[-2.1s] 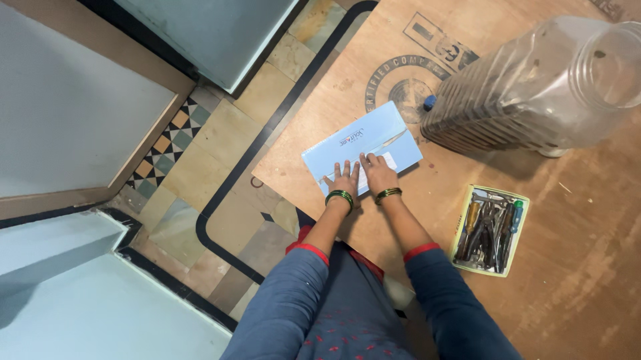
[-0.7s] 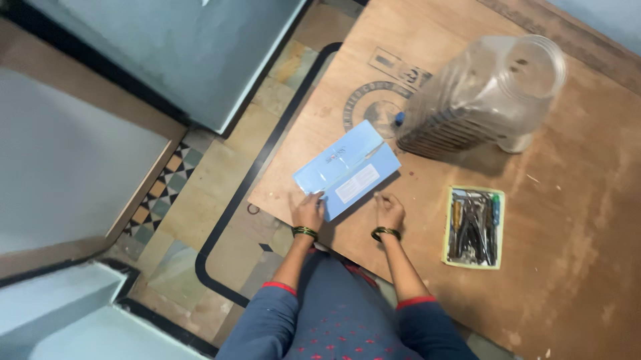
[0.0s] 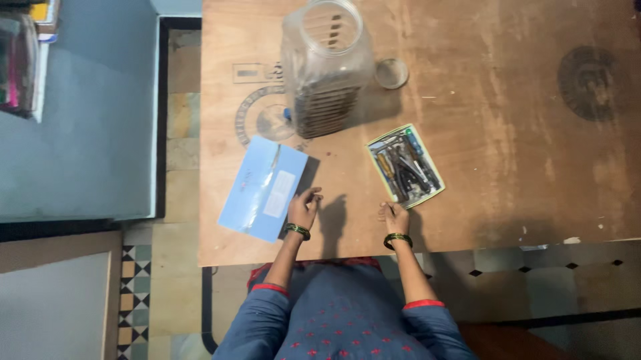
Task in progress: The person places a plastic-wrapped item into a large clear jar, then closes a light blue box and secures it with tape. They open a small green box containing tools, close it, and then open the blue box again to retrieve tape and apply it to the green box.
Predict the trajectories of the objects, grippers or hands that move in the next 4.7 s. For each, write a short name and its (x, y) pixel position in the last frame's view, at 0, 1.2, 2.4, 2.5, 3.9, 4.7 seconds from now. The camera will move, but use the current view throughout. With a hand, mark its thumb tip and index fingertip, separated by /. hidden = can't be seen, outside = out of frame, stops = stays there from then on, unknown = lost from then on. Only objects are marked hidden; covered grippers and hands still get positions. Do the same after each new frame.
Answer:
small green box of tools: (405, 167) (423, 160) (401, 163) (402, 166) (377, 187) (378, 189)
left hand: (316, 197)/(319, 190) (410, 196)/(394, 184) (386, 202)/(362, 187) (386, 201)/(361, 186) (351, 215)/(350, 217) (350, 218)/(348, 219)
right hand: (384, 201)/(381, 204) (444, 170)/(440, 162) (430, 157)/(430, 143) (432, 159)/(430, 146) (406, 169)/(401, 162) (402, 164)/(404, 161)

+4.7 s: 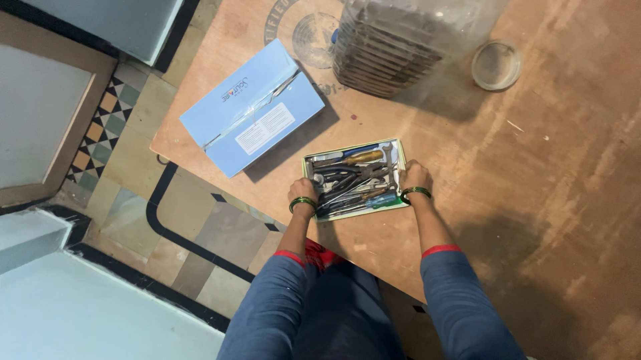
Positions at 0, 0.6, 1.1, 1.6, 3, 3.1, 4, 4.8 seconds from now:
small green box of tools: (356, 180) (358, 189) (358, 192) (388, 193) (431, 196) (429, 192) (428, 191) (401, 186)
green XZONE box lid: hidden hidden (358, 201) (372, 206) (372, 206) (372, 206) (340, 195) (332, 220)
left hand: (310, 187)/(308, 187) (316, 190)/(307, 187) (310, 193)/(303, 190) (333, 186)/(326, 182) (405, 228)/(400, 236) (403, 228)/(399, 235) (340, 223)/(340, 224) (326, 255)/(331, 248)
right hand: (402, 170)/(406, 168) (405, 186)/(411, 184) (407, 186)/(412, 183) (438, 185)/(446, 183) (453, 145)/(448, 143) (450, 142)/(444, 142) (446, 229)/(451, 204) (414, 210)/(429, 190)

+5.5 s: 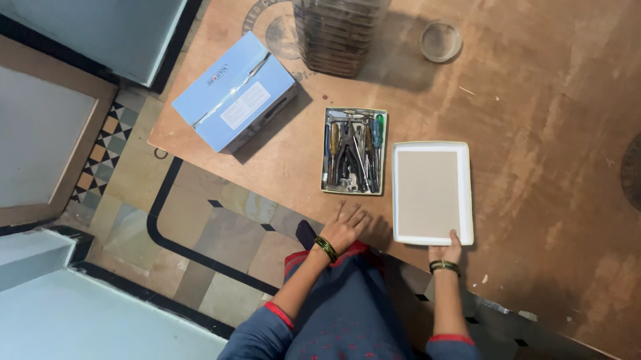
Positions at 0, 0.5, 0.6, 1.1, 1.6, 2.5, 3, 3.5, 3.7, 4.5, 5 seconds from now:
blue-handled screwdriver: (377, 141) (377, 141) (377, 141) (377, 141) (377, 141) (377, 141) (378, 138) (387, 169) (373, 181) (379, 174) (377, 172)
left hand: (358, 229)/(368, 215) (335, 219)/(337, 210) (338, 205)/(338, 197) (344, 184)/(338, 183) (344, 179)/(338, 176) (363, 195)/(362, 161) (361, 197)/(362, 164) (358, 195)/(362, 164) (357, 196)/(361, 165) (347, 193)/(361, 169) (345, 188)/(359, 165)
right hand: (455, 225)/(449, 218) (439, 215)/(443, 219) (422, 200)/(429, 193) (359, 178)/(366, 165) (359, 176)/(363, 163) (363, 163)/(373, 138) (375, 140)/(381, 134) (387, 169)/(382, 159) (378, 184)/(369, 178) (382, 177)/(375, 169) (375, 174)/(372, 164)

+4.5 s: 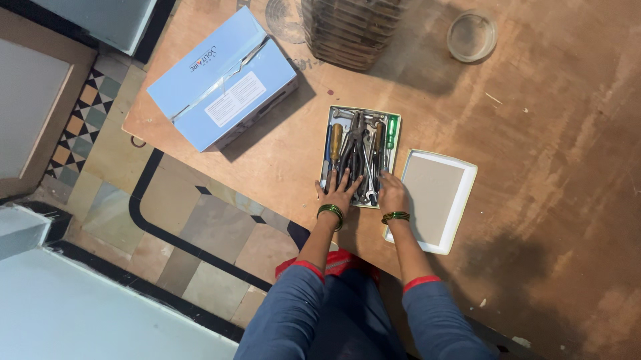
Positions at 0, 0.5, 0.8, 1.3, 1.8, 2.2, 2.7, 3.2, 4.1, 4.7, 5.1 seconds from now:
green XZONE box lid: (432, 201) (432, 201) (432, 201) (432, 201) (432, 201) (432, 201) (438, 198) (429, 206) (373, 183) (355, 160) (356, 158)
left hand: (344, 200)/(362, 175) (342, 195)/(360, 172) (349, 203)/(347, 168) (351, 206)/(344, 168) (350, 205)/(346, 168) (322, 199)/(314, 174) (320, 197)/(325, 191) (325, 203)/(329, 194) (339, 197)/(331, 175) (325, 177)/(316, 161) (324, 161)/(317, 149)
right hand: (384, 187)/(377, 178) (376, 182)/(374, 171) (367, 159)/(379, 136) (357, 166)/(373, 141) (351, 176)/(365, 151) (383, 213)/(408, 198) (402, 219)/(416, 205) (437, 247)/(448, 232) (394, 205)/(406, 192) (379, 183)/(389, 169) (378, 180)/(391, 163)

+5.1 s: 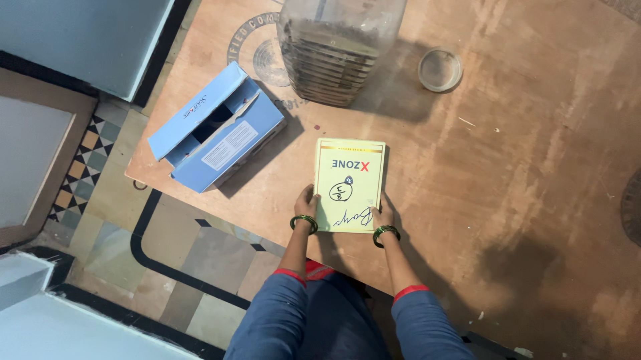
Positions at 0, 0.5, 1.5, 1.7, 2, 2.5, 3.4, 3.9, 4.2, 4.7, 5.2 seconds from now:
round clear jar lid: (440, 70) (440, 70) (440, 70) (440, 70) (440, 70) (440, 70) (439, 61) (422, 81) (406, 87) (343, 106) (320, 115)
left hand: (319, 190)/(312, 179) (312, 173)/(319, 152) (322, 200)/(323, 176) (325, 192)/(334, 167) (322, 189)/(340, 165) (330, 189)/(339, 168) (334, 188)/(348, 167) (336, 193)/(350, 167) (359, 177)/(358, 150) (318, 116)/(326, 99) (324, 132)/(333, 102)
right hand: (371, 205)/(381, 187) (376, 194)/(376, 164) (371, 223)/(372, 183) (364, 220)/(371, 172) (364, 213)/(362, 164) (363, 218)/(364, 171) (411, 103)/(417, 83) (416, 109)/(426, 102) (410, 123)/(430, 108) (389, 138)/(400, 119) (313, 150)/(363, 77)

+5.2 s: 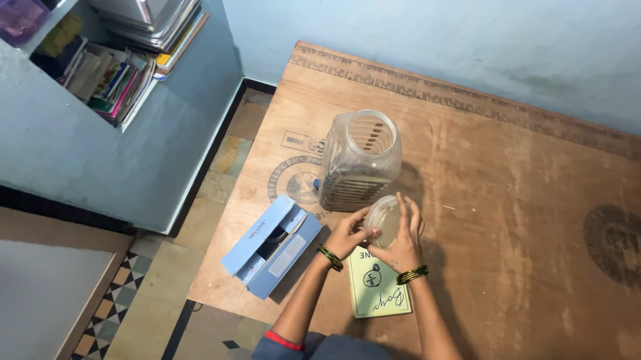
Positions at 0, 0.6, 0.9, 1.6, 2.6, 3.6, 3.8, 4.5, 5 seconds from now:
round clear jar lid: (383, 220) (424, 195) (418, 171) (380, 286) (377, 292) stops
roll of clear tape: hidden hidden hidden hidden (279, 242) (319, 264) (343, 269) (394, 276) (401, 271)
left hand: (375, 231)/(373, 210) (391, 179)/(347, 142) (382, 182)/(347, 141) (323, 277)/(298, 254) (276, 249)/(275, 246) (298, 277)/(305, 269) (323, 287)/(335, 270) (378, 293)/(388, 282) (390, 289)/(399, 266)
right hand: (372, 245)/(402, 194) (404, 207)/(438, 170) (398, 188)/(433, 149) (368, 307)/(380, 267) (335, 293)/(348, 266) (315, 263)/(328, 236) (342, 263)/(340, 244) (390, 275)/(386, 253) (411, 286)/(414, 275)

